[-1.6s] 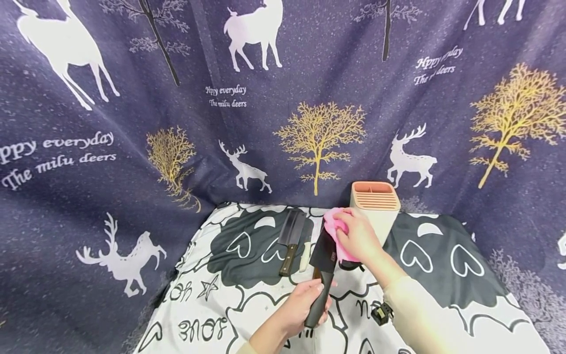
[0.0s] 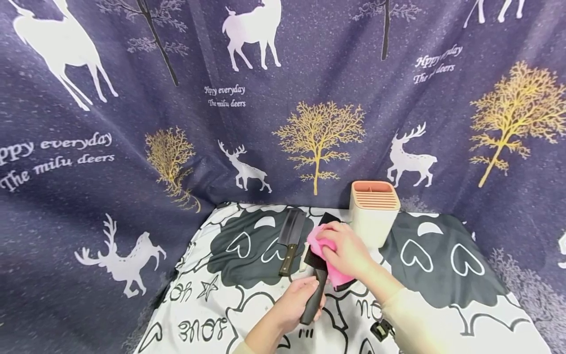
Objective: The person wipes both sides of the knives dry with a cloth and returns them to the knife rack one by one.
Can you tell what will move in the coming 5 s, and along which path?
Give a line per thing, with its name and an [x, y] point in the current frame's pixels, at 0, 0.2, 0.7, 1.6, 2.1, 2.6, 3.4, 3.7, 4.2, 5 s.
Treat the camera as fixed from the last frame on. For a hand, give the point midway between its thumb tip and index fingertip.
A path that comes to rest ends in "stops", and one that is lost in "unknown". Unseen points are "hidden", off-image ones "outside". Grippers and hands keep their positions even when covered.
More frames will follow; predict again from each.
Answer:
black kitchen knife with black handle: [319, 264] [321, 264] [324, 266] [314, 262] [318, 264] [326, 273] [315, 265] [317, 267] [328, 276] [324, 274]
pink cloth: [329, 254] [338, 246] [344, 239] [317, 271] [331, 254] [347, 245] [323, 275] [326, 268] [347, 252] [333, 269]
left hand: [324, 288] [326, 288] [328, 291] [313, 284] [322, 287] [328, 297] [315, 286] [319, 287] [333, 299] [326, 298]
right hand: [321, 244] [329, 235] [338, 226] [305, 262] [320, 243] [339, 232] [309, 268] [315, 259] [338, 239] [322, 253]

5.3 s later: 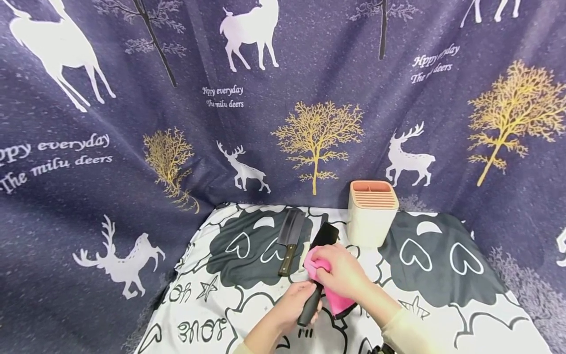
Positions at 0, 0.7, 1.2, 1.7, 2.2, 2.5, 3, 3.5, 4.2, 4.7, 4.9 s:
black kitchen knife with black handle: [318, 268] [314, 256] [312, 257] [312, 256] [309, 251] [310, 250] [312, 254] [314, 259] [311, 259] [310, 258] [308, 255]
pink cloth: [329, 281] [345, 293] [334, 302] [326, 313] [318, 312] [322, 304] [335, 294] [339, 295] [328, 308] [319, 317] [321, 313]
left hand: [318, 293] [317, 280] [319, 275] [317, 272] [312, 268] [313, 267] [316, 273] [316, 279] [315, 273] [314, 272] [309, 270]
right hand: [316, 267] [330, 273] [316, 283] [310, 303] [307, 305] [310, 293] [320, 276] [322, 276] [313, 294] [305, 311] [306, 300]

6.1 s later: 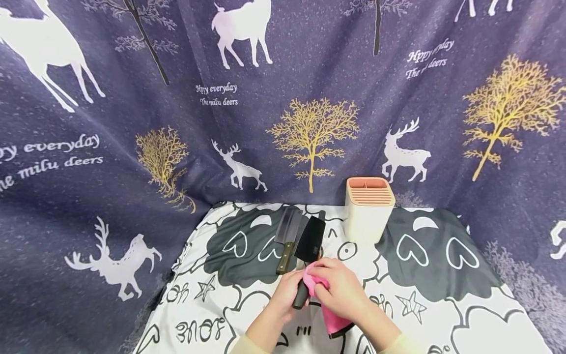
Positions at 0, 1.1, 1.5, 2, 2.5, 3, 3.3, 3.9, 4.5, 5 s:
black kitchen knife with black handle: [307, 258] [302, 252] [302, 250] [307, 255] [307, 255] [294, 249] [291, 248] [283, 240] [283, 228] [283, 204]
pink cloth: [327, 300] [317, 303] [322, 298] [328, 295] [336, 289] [383, 288] [418, 288] [434, 292] [435, 292] [430, 293]
left hand: [311, 275] [306, 269] [311, 268] [318, 280] [312, 284] [293, 273] [287, 271] [278, 261] [269, 242] [268, 214]
right hand: [311, 279] [303, 289] [309, 277] [313, 270] [323, 265] [369, 262] [402, 264] [423, 276] [421, 282] [419, 269]

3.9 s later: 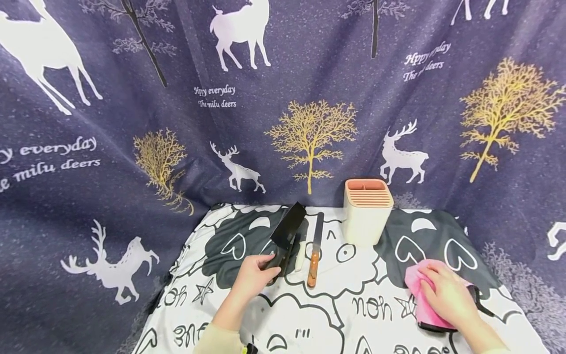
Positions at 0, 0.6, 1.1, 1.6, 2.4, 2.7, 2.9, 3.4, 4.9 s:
black kitchen knife with black handle: [282, 242] [281, 230] [281, 206] [292, 184] [337, 138] [353, 143] [359, 149] [364, 153] [371, 171]
pink cloth: [432, 293] [435, 293] [431, 294] [447, 284] stops
left hand: [277, 263] [268, 244] [266, 216] [275, 175] [334, 112] [352, 115] [359, 120] [364, 123] [374, 143]
right hand: [421, 277] [420, 284] [418, 270] [389, 230] [358, 216] stops

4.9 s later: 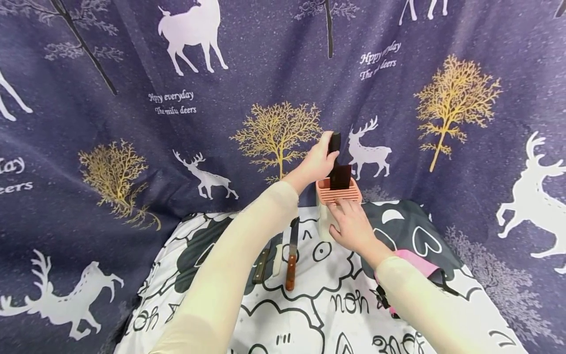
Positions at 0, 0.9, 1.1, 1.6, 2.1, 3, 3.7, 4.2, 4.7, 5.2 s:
black kitchen knife with black handle: [338, 169] [332, 182] [333, 179] [331, 180] stops
pink cloth: [407, 275] [407, 275] [407, 275] [407, 275] [407, 275] [392, 281] [395, 282] stops
steel cleaver with dark wooden handle: [264, 250] [264, 250] [264, 250] [264, 250] [264, 250] [259, 245] [259, 245] [259, 245] [257, 245] [248, 242]
left hand: [337, 141] [332, 167] [336, 170] [333, 169] [296, 202] [260, 257] [260, 257] [260, 258] [258, 259] [246, 254]
right hand: [329, 215] [329, 214] [329, 215] [329, 215] [335, 221] [384, 270] [387, 275] stops

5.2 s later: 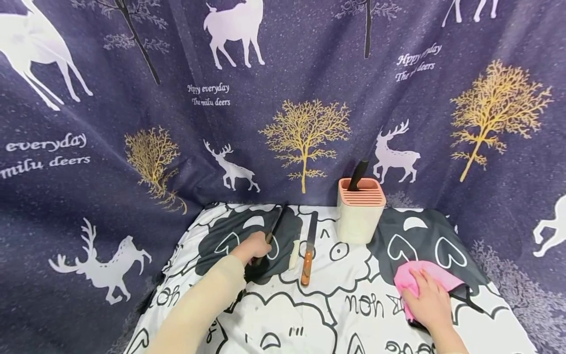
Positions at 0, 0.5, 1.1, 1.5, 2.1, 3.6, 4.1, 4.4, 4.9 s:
pink cloth: [424, 288] [430, 285] [430, 254] [384, 230] [311, 245] [340, 222] [326, 236] [317, 250] [313, 262]
steel cleaver with dark wooden handle: [270, 234] [263, 232] [277, 232] [299, 244] [307, 246] [322, 262] [316, 256] [315, 249] [309, 255]
left hand: [265, 246] [258, 246] [273, 250] [295, 264] [302, 269] [317, 283] [317, 277] [313, 270] [309, 276]
right hand: [409, 281] [422, 278] [441, 241] [395, 214] [301, 246] [338, 206] [323, 224] [310, 239] [305, 250]

